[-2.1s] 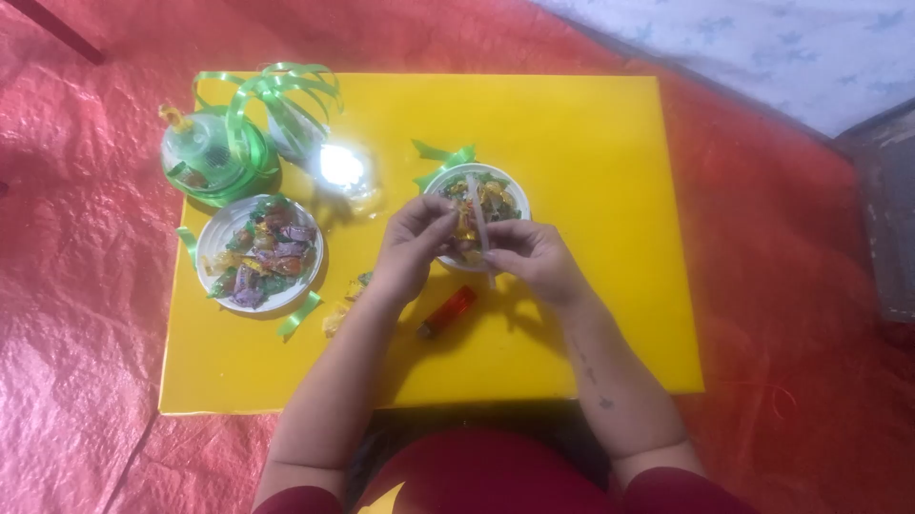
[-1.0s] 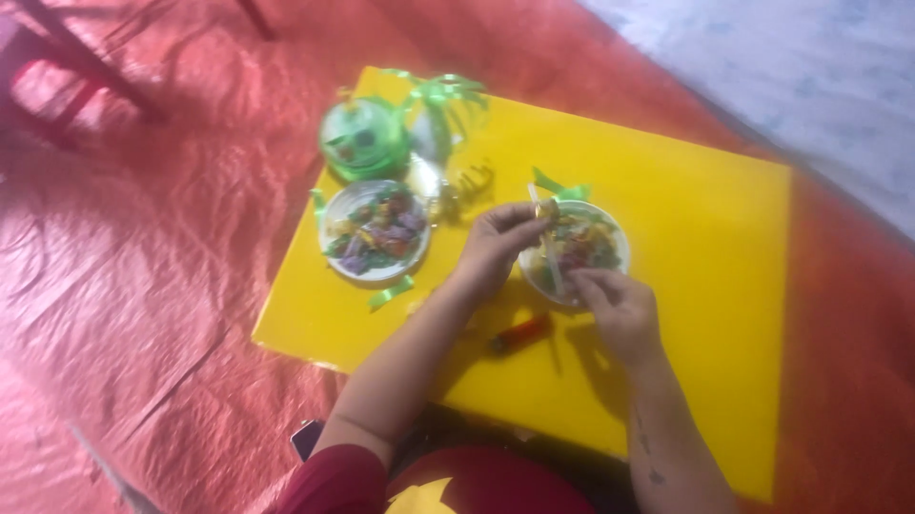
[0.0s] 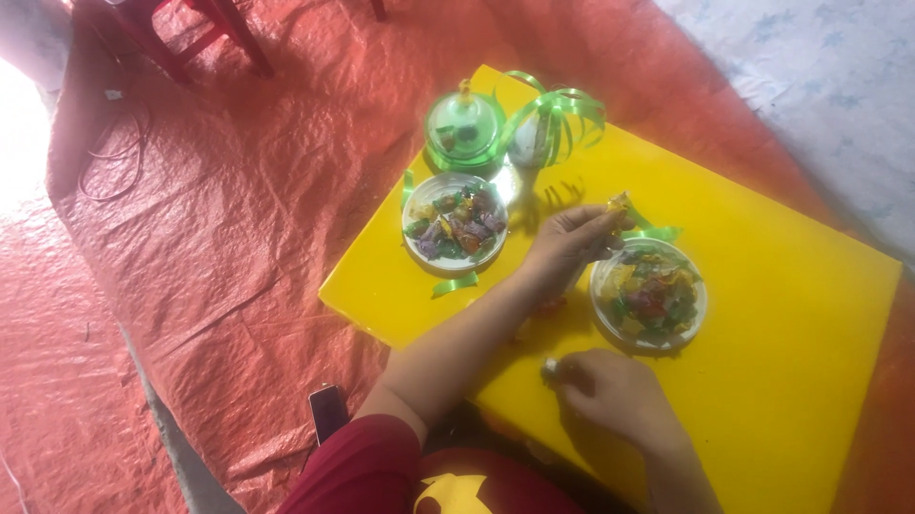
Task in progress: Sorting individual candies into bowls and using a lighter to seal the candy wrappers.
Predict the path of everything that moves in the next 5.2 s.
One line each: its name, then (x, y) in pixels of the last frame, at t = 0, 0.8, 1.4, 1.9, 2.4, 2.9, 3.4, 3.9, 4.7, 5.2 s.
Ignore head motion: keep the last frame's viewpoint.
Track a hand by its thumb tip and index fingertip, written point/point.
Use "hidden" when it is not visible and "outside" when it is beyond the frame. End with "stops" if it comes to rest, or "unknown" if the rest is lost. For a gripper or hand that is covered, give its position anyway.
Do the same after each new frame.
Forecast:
red lighter: (558, 370) (594, 339) (615, 338) (620, 340) (607, 336) (576, 341) (573, 358) (573, 363) (562, 363) (562, 360)
translucent white glue stick: (606, 246) (593, 244) (633, 277) (643, 286) (606, 290) (582, 256) (590, 274) (593, 277) stops
yellow wrapped candy: (619, 208) (605, 207) (640, 262) (655, 288) (617, 266) (581, 207) (588, 224) (593, 228) stops
left hand: (616, 214)/(628, 221) (604, 219)/(605, 218) (637, 270)/(641, 272) (653, 298)/(659, 296) (610, 257)/(614, 265) (573, 198)/(583, 210) (578, 216)/(593, 227) (583, 224)/(598, 233) stops
right hand: (559, 380)/(555, 376) (603, 341)/(594, 320) (595, 326)/(590, 328) (593, 321)/(592, 318) (594, 335)/(597, 322) (580, 343)/(577, 324) (598, 334)/(562, 353) (593, 330)/(555, 364) (578, 338)/(553, 355) (575, 339)/(559, 352)

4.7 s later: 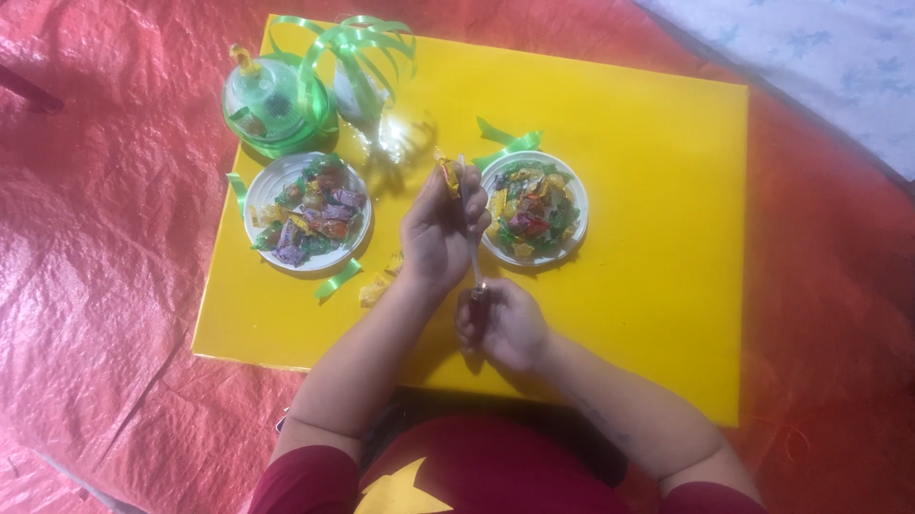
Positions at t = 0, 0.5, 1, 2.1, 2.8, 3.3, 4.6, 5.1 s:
translucent white glue stick: (469, 224) (469, 221) (438, 212) hidden (676, 199) (638, 223) (516, 285) (520, 295)
yellow wrapped candy: (449, 174) (448, 174) (411, 153) (522, 202) (550, 221) (559, 233) (478, 171) (533, 222)
left hand: (436, 174)/(454, 175) (437, 174)/(454, 176) (395, 152)/(415, 153) (518, 210)/(525, 204) (539, 233)/(542, 226) (546, 251)/(551, 239) (491, 176)/(472, 158) (539, 218)/(523, 218)
right hand: (483, 281)/(464, 308) (480, 283)/(469, 302) (463, 301)/(465, 303) (500, 269)/(497, 249) (653, 201)/(659, 197) (595, 224)/(613, 219) (537, 294)/(542, 295) (525, 247)/(540, 228)

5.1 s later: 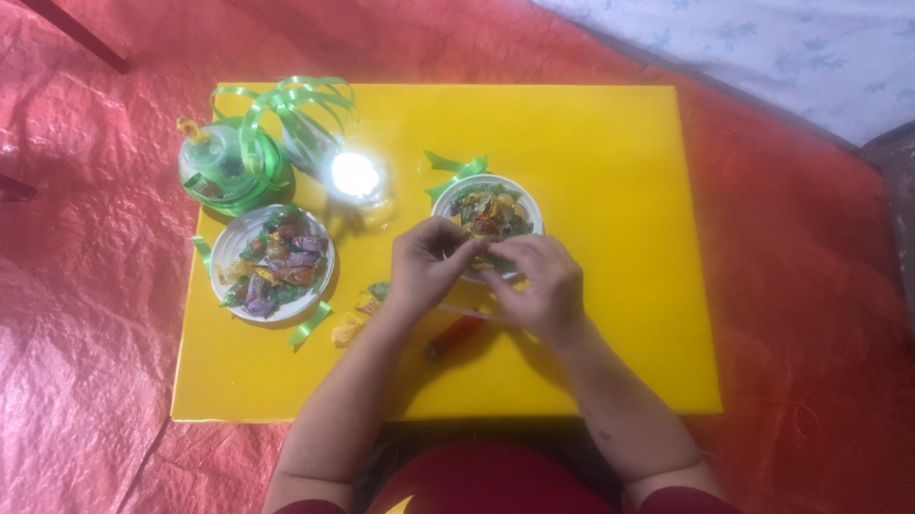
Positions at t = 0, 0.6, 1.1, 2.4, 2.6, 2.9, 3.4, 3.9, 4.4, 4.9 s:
yellow wrapped candy: (482, 246) (488, 251) (535, 241) (529, 202) (527, 205) (531, 209) hidden hidden hidden hidden
left hand: (487, 240)/(473, 243) (490, 251)/(491, 257) (486, 281)/(472, 197) (513, 283)/(498, 171) (514, 278)/(496, 170) (501, 298)/(482, 178) (447, 222)/(448, 185) (359, 241)/(372, 223) (320, 338)/(306, 329) (312, 354)/(298, 350)
right hand: (479, 270)/(489, 250) (481, 261)/(490, 248) (535, 256)/(539, 223) (539, 213)/(526, 200) (541, 214)/(527, 203) (548, 217)/(533, 202) (572, 195)/(569, 179) (582, 185)/(579, 185) (567, 200)/(566, 197) (568, 205)/(568, 201)

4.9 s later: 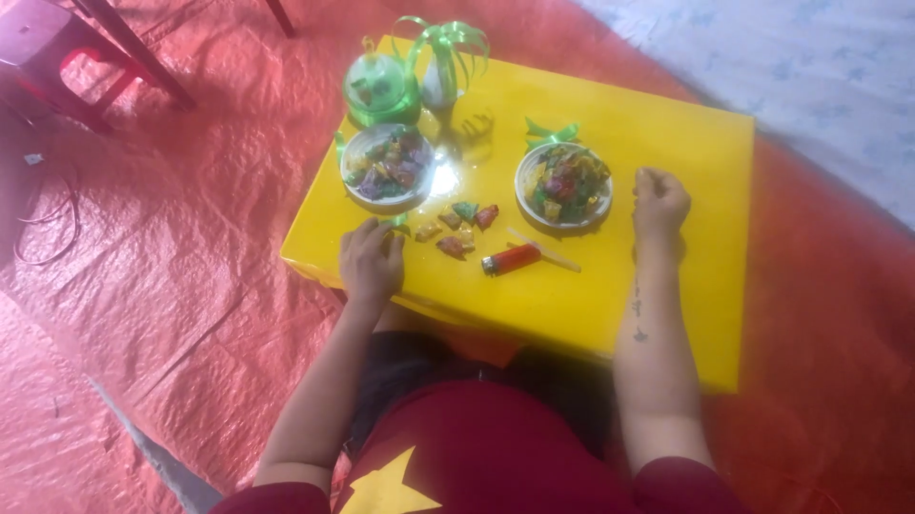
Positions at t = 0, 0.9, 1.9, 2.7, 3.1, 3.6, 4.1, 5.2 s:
left hand: (403, 234)/(394, 228) (399, 237)/(396, 232) (401, 236)/(398, 229) (402, 188)/(394, 183) (427, 164)/(424, 157) (497, 157)/(493, 163) (506, 153)/(504, 167) (495, 151)/(505, 147)
right hand: (643, 174)/(643, 175) (639, 171)/(639, 172) (626, 172)/(630, 173) (626, 170)/(629, 173) (612, 172)/(612, 177) (498, 165)/(506, 158) (504, 162)/(516, 153) (535, 150)/(535, 151)

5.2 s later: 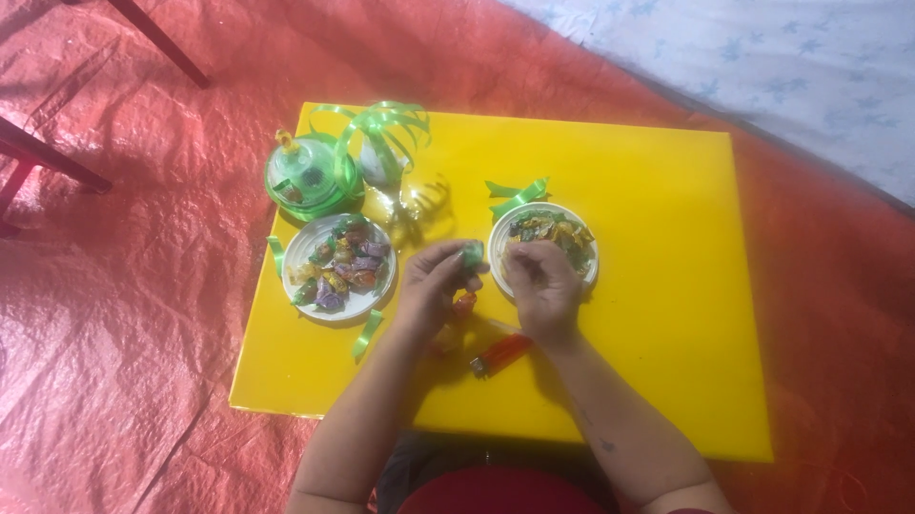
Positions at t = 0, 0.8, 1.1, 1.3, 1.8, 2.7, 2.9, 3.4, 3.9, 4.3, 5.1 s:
green wrapped candy: (472, 256) (477, 277) (476, 278) (476, 281) (474, 266) (492, 256) (496, 255) (491, 251) stops
left hand: (461, 256)/(472, 247) (471, 254)/(475, 265) (477, 257)/(481, 272) (477, 260)/(480, 275) (457, 248)/(467, 255) (473, 261)/(483, 249) (477, 264)/(489, 255) (482, 265)/(489, 254) (487, 269)/(491, 255) (481, 269)/(487, 258) (492, 262)/(489, 260)
right hand: (509, 256)/(510, 256) (469, 280)/(475, 272) (473, 278)/(480, 278) (475, 279)/(481, 282) (476, 280)/(488, 275) (502, 262)/(503, 249) (507, 258)/(504, 239) (499, 259)/(500, 247) (498, 262)/(498, 253) (492, 264)/(496, 255) (498, 266)/(498, 261)

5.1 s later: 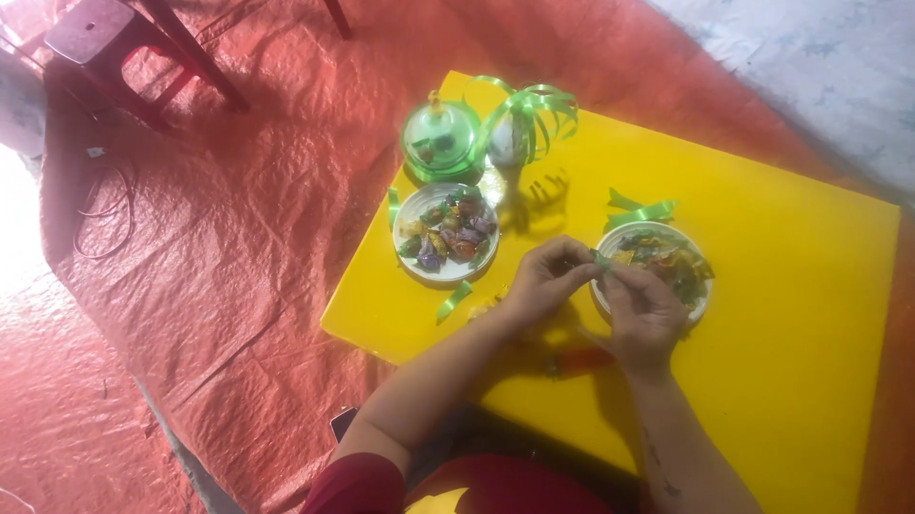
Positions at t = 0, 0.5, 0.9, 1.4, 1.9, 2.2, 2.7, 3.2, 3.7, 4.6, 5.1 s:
green wrapped candy: (600, 263) (599, 265) (602, 271) (602, 289) (596, 298) (594, 302) (598, 306) (603, 283) (592, 264) stops
left hand: (604, 270)/(602, 267) (594, 269)/(588, 277) (596, 271)/(590, 274) (596, 291)/(597, 283) (595, 307)/(596, 297) (594, 310)/(590, 301) (598, 310)/(590, 304) (608, 295)/(612, 265) (590, 271)/(593, 253) (589, 259)/(592, 260) (587, 256)/(593, 264)
right hand: (610, 275)/(611, 270) (610, 277)/(612, 271) (617, 277)/(613, 276) (603, 301)/(605, 277) (596, 305)/(593, 275) (594, 306)/(588, 288) (600, 307)/(598, 296) (608, 301)/(612, 276) (606, 276)/(606, 267) (614, 270)/(616, 263) (609, 269)/(609, 265)

